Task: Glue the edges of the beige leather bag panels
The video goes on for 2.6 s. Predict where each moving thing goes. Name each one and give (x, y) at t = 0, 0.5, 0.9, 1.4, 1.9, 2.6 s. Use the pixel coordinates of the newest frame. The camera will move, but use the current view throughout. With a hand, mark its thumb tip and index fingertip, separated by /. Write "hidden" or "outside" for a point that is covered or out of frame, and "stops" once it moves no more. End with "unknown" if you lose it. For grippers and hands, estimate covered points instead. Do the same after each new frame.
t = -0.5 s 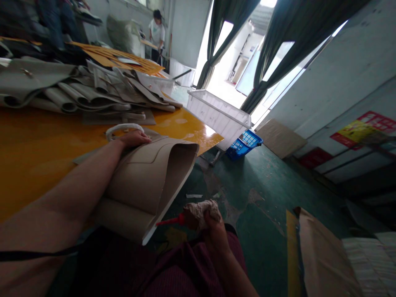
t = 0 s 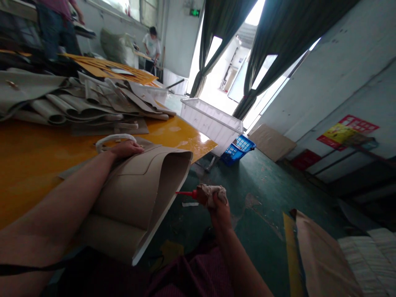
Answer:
beige leather bag: (141, 196) (139, 196) (157, 147) (159, 170) stops
cloth-wrapped glue bottle with red nozzle: (207, 196) (203, 204) (228, 197) (217, 198) (218, 189) (213, 209)
left hand: (145, 151)/(140, 156) (145, 150)/(140, 153) (151, 113)/(144, 121) (143, 143)/(134, 155) unknown
right hand: (214, 192)/(215, 191) (214, 199)/(213, 198) (239, 193)/(232, 190) (226, 195)/(223, 194) (223, 186)/(226, 188) (222, 203)/(218, 203)

